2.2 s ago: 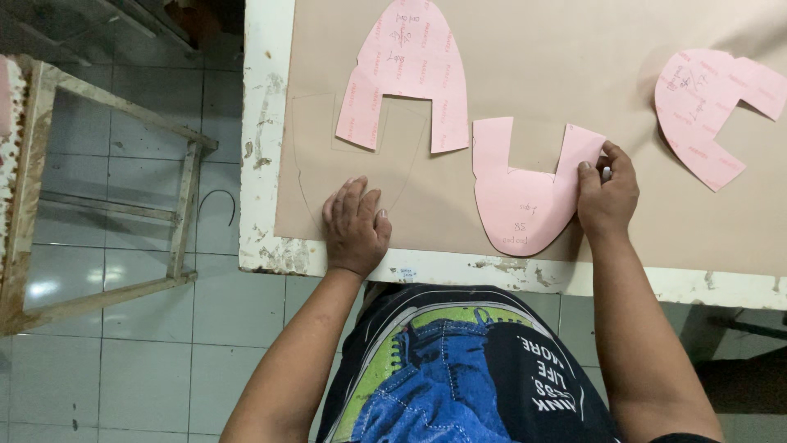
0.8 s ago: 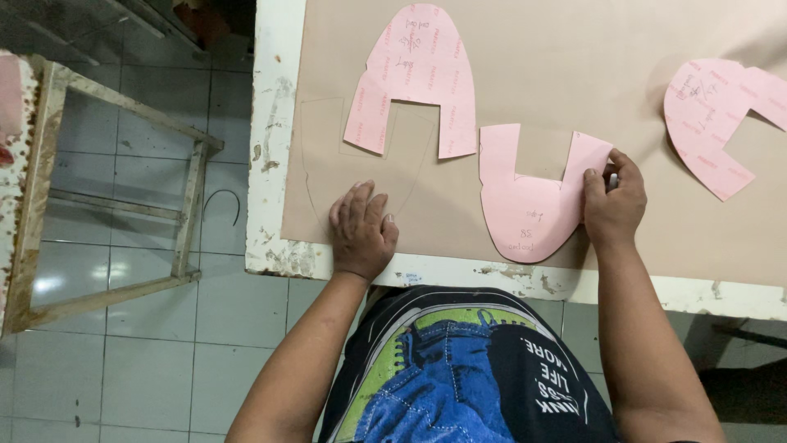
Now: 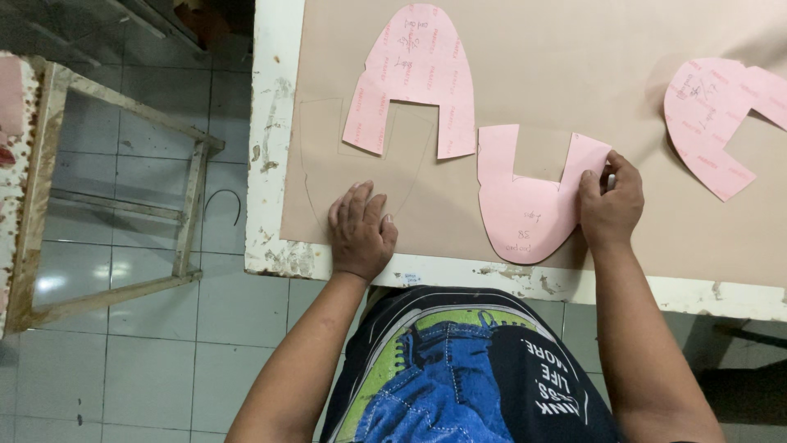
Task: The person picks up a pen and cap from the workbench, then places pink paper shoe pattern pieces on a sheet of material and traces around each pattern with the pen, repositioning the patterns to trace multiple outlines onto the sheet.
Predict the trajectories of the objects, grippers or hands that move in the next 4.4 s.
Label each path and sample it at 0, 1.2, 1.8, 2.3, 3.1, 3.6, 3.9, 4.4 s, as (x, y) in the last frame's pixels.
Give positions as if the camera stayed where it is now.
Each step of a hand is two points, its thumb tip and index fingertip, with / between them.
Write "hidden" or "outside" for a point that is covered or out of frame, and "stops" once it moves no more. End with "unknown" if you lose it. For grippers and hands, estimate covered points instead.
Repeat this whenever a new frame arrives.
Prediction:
left hand: (387, 221)/(381, 197) (388, 222)/(382, 198) (387, 221)/(381, 197) (387, 221)/(381, 197) (388, 222)/(381, 198) (389, 222)/(383, 198) (379, 211)/(378, 198) (322, 132)/(325, 122)
right hand: (587, 169)/(611, 149) (588, 170)/(612, 146) (587, 170)/(612, 145) (587, 170)/(612, 146) (588, 171)/(612, 146) (588, 172)/(611, 148) (590, 172)/(614, 150) (619, 166)/(632, 151)

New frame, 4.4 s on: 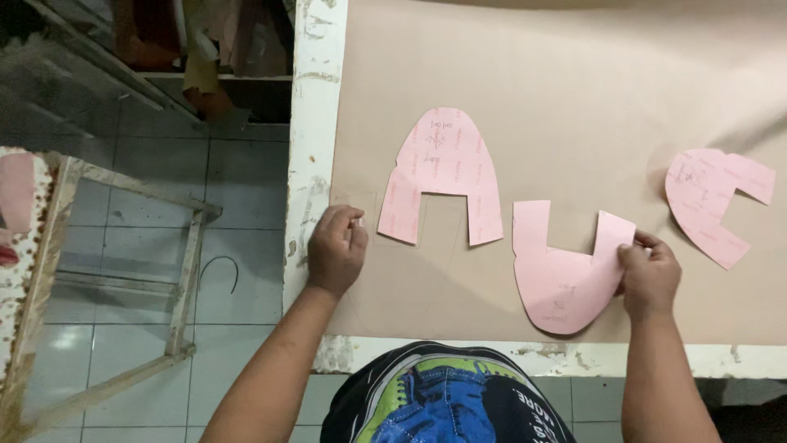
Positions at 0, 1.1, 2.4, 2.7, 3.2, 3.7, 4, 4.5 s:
plain pink shoe pattern: (567, 278) (401, 84) stops
left hand: (357, 225)/(359, 215) (380, 148)/(360, 107) (371, 139)/(355, 105) (395, 209)/(384, 168) (397, 248)/(394, 208) (389, 244)/(388, 197) (382, 239)/(381, 194) (389, 242)/(387, 199)
right hand: (630, 240)/(638, 225) (455, 51)/(467, 39) (458, 98)/(476, 76) (451, 157)/(469, 108) (454, 162)/(471, 119) stops

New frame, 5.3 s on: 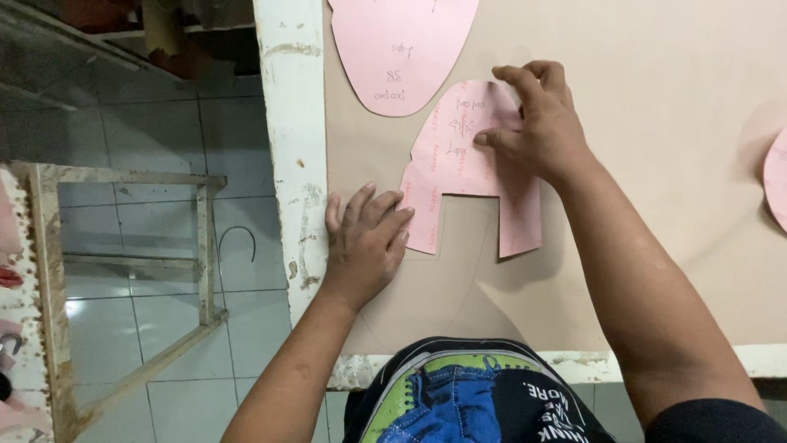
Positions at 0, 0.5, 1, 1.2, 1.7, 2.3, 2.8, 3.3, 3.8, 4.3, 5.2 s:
plain pink shoe pattern: (400, 42) (402, 37) (403, 37) (405, 39) (408, 33) (414, 22) stops
pink shoe pattern with red print: (777, 178) (777, 178) (777, 178) (777, 178) (777, 178) (777, 178) outside outside outside outside outside
white pen: hidden hidden (531, 84) (531, 85) hidden hidden hidden hidden hidden hidden outside
left hand: (403, 235)/(409, 214) (416, 107)/(395, 38) (432, 76)/(418, 5) (431, 80)/(416, 9) (443, 96)/(424, 50) (450, 100)/(424, 45) (449, 105)/(424, 51) (450, 106)/(424, 57) (451, 104)/(426, 61) (413, 85)/(421, 65) (400, 79)/(406, 9)
right hand: (480, 143)/(498, 79) (481, 143)/(490, 79) (480, 145)/(489, 81) (478, 145)/(488, 81) (477, 145)/(496, 67) outside (774, 207)/outside (778, 219)/outside (777, 239)/outside outside outside

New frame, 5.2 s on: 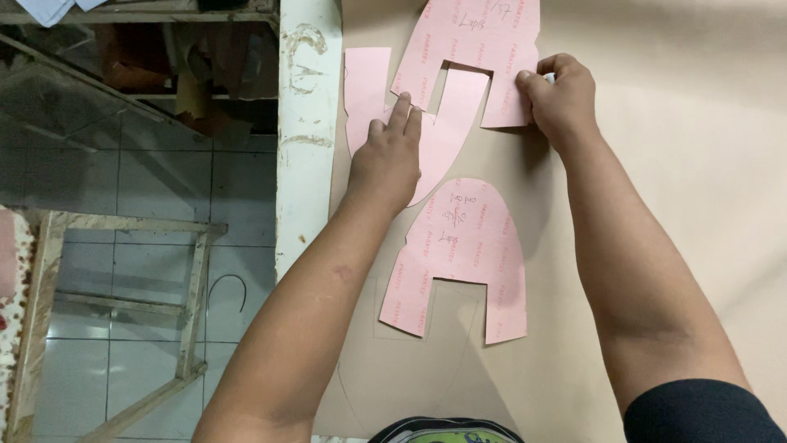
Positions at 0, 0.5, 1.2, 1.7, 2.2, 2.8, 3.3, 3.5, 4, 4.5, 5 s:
pink shoe pattern with red print: (475, 34) (480, 28) (479, 31) (480, 32) (478, 32) (476, 37) (476, 38) (476, 39) (508, 101) stops
white pen: (550, 76) (554, 67) (551, 71) (549, 74) (548, 72) (547, 73) (547, 73) (547, 73) (596, 179) (641, 335) (641, 329)
left hand: (401, 166)/(411, 111) (402, 167)/(416, 99) (401, 164)/(420, 96) (402, 167)/(419, 95) (407, 174)/(417, 99) (405, 173)/(417, 97) (404, 172)/(417, 95) (406, 174)/(418, 95) (412, 172)/(398, 123) (365, 350)/(349, 323) (370, 370)/(361, 338)
right hand: (520, 71)/(531, 70) (528, 56)/(544, 52) (525, 66)/(544, 62) (522, 64)/(545, 58) (520, 61)/(541, 52) (520, 64)/(543, 52) (519, 66)/(543, 53) (516, 65)/(542, 52) (589, 177)/(586, 164) (622, 331)/(640, 320) (619, 322)/(638, 313)

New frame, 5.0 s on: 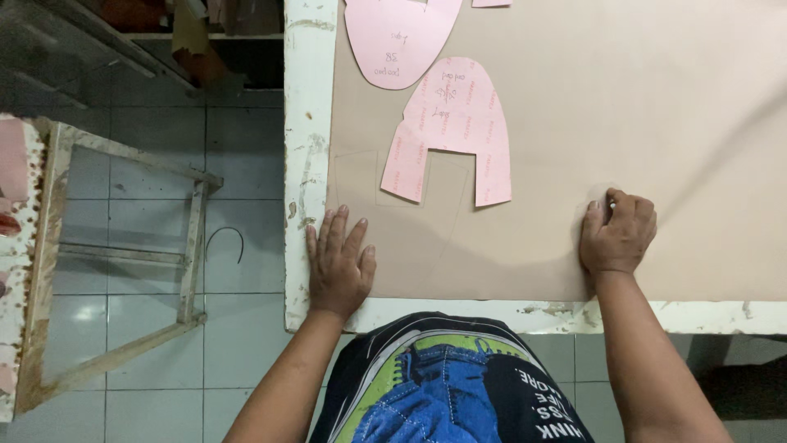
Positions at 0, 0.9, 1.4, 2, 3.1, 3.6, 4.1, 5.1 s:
pink shoe pattern with red print: (453, 126) (453, 126) (453, 126) (451, 133) (517, 187) (523, 206) (513, 213) (510, 217)
white pen: (611, 206) hidden hidden (506, 148) (581, 240) (588, 266) (583, 264) (573, 269)
left hand: (371, 251)/(362, 223) (373, 246)/(351, 210) (375, 246)/(356, 209) (376, 248)/(359, 211) (375, 246)/(357, 210) (374, 247)/(356, 211) (450, 285)/(448, 247) (439, 287)/(444, 256)
right hand: (593, 202)/(609, 192) (610, 258)/(629, 235) (579, 226)/(589, 218) (477, 181)/(510, 136) (552, 246)/(576, 234) (566, 268)/(578, 254) (562, 268)/(574, 245) (555, 272)/(566, 246)

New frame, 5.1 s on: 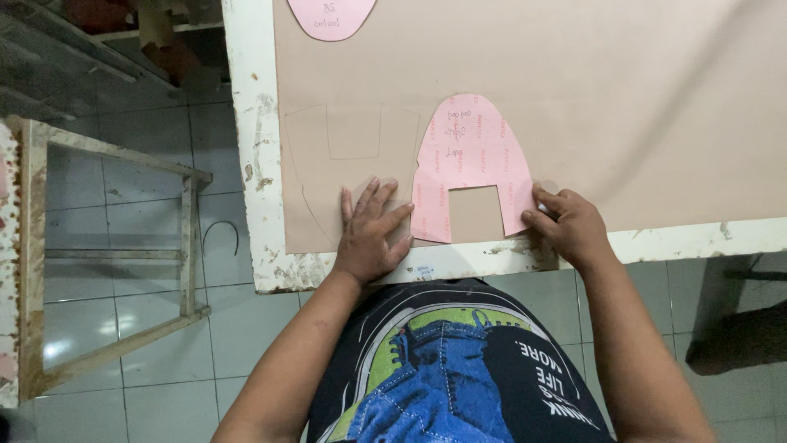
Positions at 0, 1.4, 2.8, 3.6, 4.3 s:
white pen: (545, 210) (550, 211) hidden hidden (468, 75)
left hand: (409, 241)/(411, 209) (408, 237)/(410, 209) (412, 237)/(407, 199) (415, 237)/(412, 200) (322, 46)/(320, 16)
right hand: (526, 215)/(536, 189) (525, 216)/(537, 188) (525, 205)/(524, 187) (524, 211)/(523, 188) (448, 75)/(453, 51)

